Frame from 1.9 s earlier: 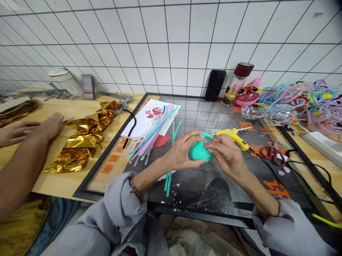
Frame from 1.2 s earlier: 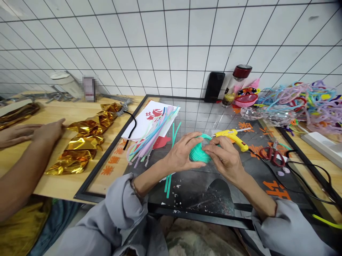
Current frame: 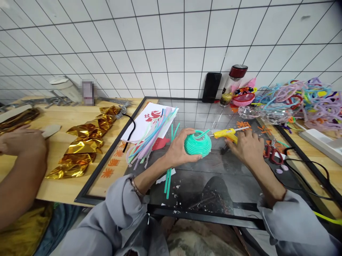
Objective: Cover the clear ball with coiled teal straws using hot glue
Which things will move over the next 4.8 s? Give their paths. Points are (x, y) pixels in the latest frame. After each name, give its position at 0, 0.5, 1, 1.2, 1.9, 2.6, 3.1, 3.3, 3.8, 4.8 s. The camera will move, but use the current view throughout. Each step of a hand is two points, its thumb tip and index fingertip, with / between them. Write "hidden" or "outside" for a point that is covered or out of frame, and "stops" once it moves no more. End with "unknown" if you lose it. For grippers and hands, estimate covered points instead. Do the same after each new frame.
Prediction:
yellow hot glue gun: (227, 134) (228, 133) (236, 123) (231, 125) (222, 128) stops
left hand: (201, 158)/(197, 134) (199, 153)/(193, 130) (198, 150)/(192, 129) (199, 151)/(193, 129) (200, 153)/(195, 131) stops
right hand: (227, 139)/(238, 137) (227, 140)/(234, 138) (233, 130)/(240, 123) (227, 133)/(237, 127) (218, 135)/(228, 131) (218, 134)/(227, 131) (220, 134)/(228, 131) (220, 135)/(227, 132) (220, 135)/(227, 132) (224, 135)/(227, 132)

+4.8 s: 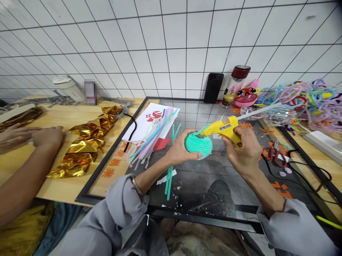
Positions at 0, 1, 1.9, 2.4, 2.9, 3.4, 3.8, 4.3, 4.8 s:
clear ball wrapped in teal coils: (199, 145) (199, 146) (199, 147) (200, 147) (200, 147) (199, 147) (199, 149) (200, 153) (199, 154)
yellow hot glue gun: (223, 128) (225, 128) (226, 127) (227, 127) (227, 127) (226, 129) (227, 132) (218, 135) (218, 135)
left hand: (201, 156)/(197, 132) (201, 158)/(197, 132) (199, 159)/(198, 133) (200, 160)/(199, 134) (200, 161)/(199, 134) (200, 161)/(200, 135) (198, 164)/(201, 137) (199, 169)/(203, 140) (199, 170)/(205, 141)
right hand: (225, 136)/(229, 133) (226, 137)/(230, 132) (227, 137)/(232, 131) (227, 137)/(230, 130) (227, 137)/(231, 131) (226, 137)/(231, 130) (226, 137)/(230, 134) (231, 137)/(227, 128) (215, 151)/(204, 147)

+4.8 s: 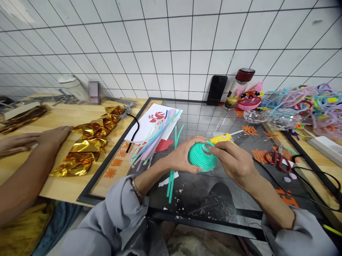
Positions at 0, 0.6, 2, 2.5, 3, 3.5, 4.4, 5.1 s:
right hand: (219, 154)/(207, 149) (218, 153)/(207, 154) (216, 158)/(211, 144) (221, 152)/(218, 128) (214, 152)/(215, 131) (212, 153)/(216, 131) (211, 154)/(216, 130) (207, 154)/(213, 133)

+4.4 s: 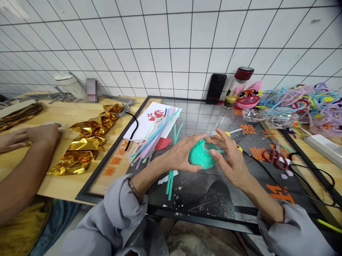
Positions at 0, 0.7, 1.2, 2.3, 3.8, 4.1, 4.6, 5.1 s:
left hand: (201, 170)/(208, 138) (200, 170)/(204, 144) (200, 169)/(206, 146) (200, 169)/(204, 143) (200, 169)/(204, 146) stops
right hand: (210, 152)/(215, 129) (206, 152)/(212, 131) (206, 152)/(212, 136) (206, 152)/(206, 153) (209, 149)/(210, 149) (208, 149)/(209, 151) (208, 151)/(203, 152) (209, 151)/(203, 151)

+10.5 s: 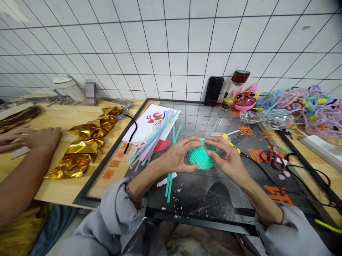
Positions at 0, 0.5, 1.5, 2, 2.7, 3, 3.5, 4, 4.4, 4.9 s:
right hand: (205, 151)/(201, 143) (206, 151)/(201, 143) (206, 151)/(201, 143) (206, 151)/(202, 143) (207, 152)/(201, 142) (205, 152)/(201, 143) (206, 156)/(204, 143) (199, 162)/(200, 146) (198, 161)/(199, 146) (201, 161)/(205, 140)

